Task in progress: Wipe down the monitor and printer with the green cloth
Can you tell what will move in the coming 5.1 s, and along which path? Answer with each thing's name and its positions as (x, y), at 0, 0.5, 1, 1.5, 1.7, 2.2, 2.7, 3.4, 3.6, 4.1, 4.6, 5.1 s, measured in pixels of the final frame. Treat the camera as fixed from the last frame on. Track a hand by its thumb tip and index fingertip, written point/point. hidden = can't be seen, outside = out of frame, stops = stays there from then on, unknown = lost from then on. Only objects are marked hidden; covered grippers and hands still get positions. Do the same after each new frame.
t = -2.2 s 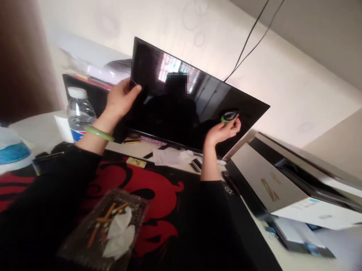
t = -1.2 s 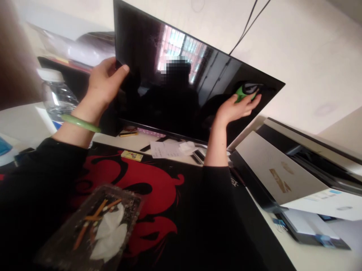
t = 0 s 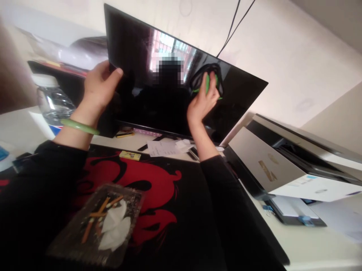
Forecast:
green and dark grey cleaning cloth: (207, 81) (151, 125) (147, 140) (161, 122) (122, 71) (133, 69) (147, 94) (154, 48) (172, 87) (127, 74) (132, 101) (132, 119)
left hand: (125, 70)/(115, 64) (125, 70)/(119, 65) (121, 65)/(115, 64) (161, 112)/(157, 109) (123, 71)/(116, 72) (150, 97)/(151, 79) (156, 115)/(160, 100) (175, 87)/(172, 64) (179, 117)/(178, 104) (151, 105)/(143, 83) (143, 122)/(144, 110) (139, 135)/(141, 126)
right hand: (202, 98)/(204, 74) (154, 134)/(140, 127) (153, 137)/(149, 131) (166, 114)/(165, 112) (167, 128)/(164, 128) (188, 121)/(187, 119) unknown

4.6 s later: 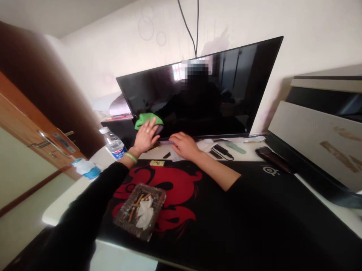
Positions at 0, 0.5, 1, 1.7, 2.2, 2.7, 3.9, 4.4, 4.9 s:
green and dark grey cleaning cloth: (149, 123) (154, 135) (146, 132) (160, 140) (171, 138) (150, 139) (157, 139) (153, 134) (170, 125)
left hand: (160, 135)/(160, 126) (162, 146)/(163, 139) (160, 142)/(155, 131) (164, 150)/(166, 141) (171, 149)/(177, 141) (156, 148)/(157, 141) (163, 149)/(165, 142) (159, 142)/(161, 135) (175, 141)/(179, 133)
right hand: (173, 145)/(169, 142) (177, 147)/(174, 142) (179, 146)/(176, 142) (181, 143)/(178, 143) (184, 141)/(180, 141) (184, 140)/(180, 141) stops

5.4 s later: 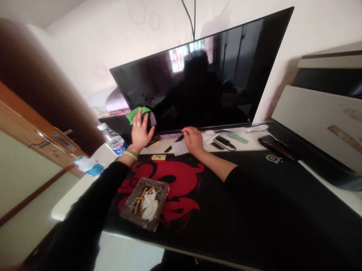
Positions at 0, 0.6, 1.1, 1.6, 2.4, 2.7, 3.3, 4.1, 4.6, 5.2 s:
green and dark grey cleaning cloth: (141, 117) (163, 127) (165, 91) (156, 126) (169, 128) (139, 110) (186, 103) (182, 72) (180, 122) (212, 83)
left hand: (155, 127)/(148, 114) (169, 140)/(170, 131) (181, 109)/(176, 93) (163, 138)/(163, 129) (173, 142)/(176, 134) (159, 122)/(149, 108) (190, 122)/(196, 113) (200, 97)/(195, 75) (183, 136)/(187, 129) (220, 110)/(222, 93)
right hand: (185, 132)/(181, 132) (186, 131)/(182, 132) (186, 131)/(182, 132) (187, 130)/(183, 132) (187, 130)/(183, 131) (186, 130)/(182, 131) (177, 134)/(176, 138) (203, 127)/(199, 127) (213, 129)/(209, 129) (215, 128)/(210, 129)

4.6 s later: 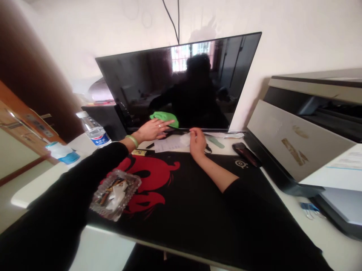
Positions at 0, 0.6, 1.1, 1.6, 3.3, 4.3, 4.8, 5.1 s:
green and dark grey cleaning cloth: (165, 120) (195, 88) (161, 93) (211, 91) (220, 118) (147, 130) (134, 130) (133, 130)
left hand: (166, 135)/(171, 128) (200, 114)/(204, 98) (173, 115)/(173, 100) (211, 115)/(221, 100) (213, 130)/(223, 132) (143, 138)/(152, 139) (137, 140)/(142, 134) (140, 141)/(141, 133)
right hand: (193, 131)/(190, 131) (195, 131)/(191, 131) (199, 130)/(194, 131) (203, 130)/(199, 131) (204, 128)/(208, 127) (214, 135)/(211, 136) stops

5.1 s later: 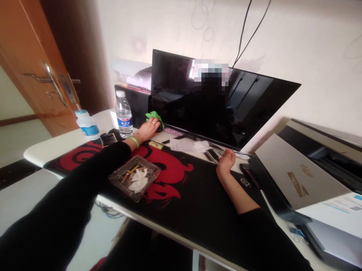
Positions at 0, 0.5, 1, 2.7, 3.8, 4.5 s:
green and dark grey cleaning cloth: (155, 120) (154, 120) (174, 137) (159, 126) (155, 121) (221, 144)
left hand: (158, 133)/(161, 126) (157, 128)/(159, 126) (173, 135)/(172, 131) (146, 119)/(152, 119) (146, 118)/(152, 117) (145, 117)/(153, 120)
right hand: (229, 149)/(225, 151) (223, 146)/(219, 148) (172, 144)/(172, 131) (161, 128)/(157, 125) (156, 124)/(154, 119) (225, 147)/(219, 140)

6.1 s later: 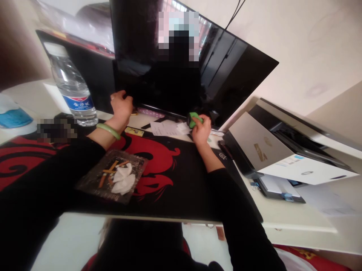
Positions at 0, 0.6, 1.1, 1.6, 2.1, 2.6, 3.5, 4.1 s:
green and dark grey cleaning cloth: (195, 120) (193, 121) (197, 121) (198, 119) (193, 121) (184, 93) (213, 128) (201, 123)
left hand: (128, 98)/(127, 91) (136, 104)/(137, 99) (137, 107)/(140, 102) stops
right hand: (198, 126)/(191, 118) (196, 126)/(189, 118) (201, 126)/(195, 119) (201, 126)/(195, 117) (197, 126)/(190, 117) (178, 104)/(183, 89) (214, 134)/(211, 126) (201, 129)/(201, 121)

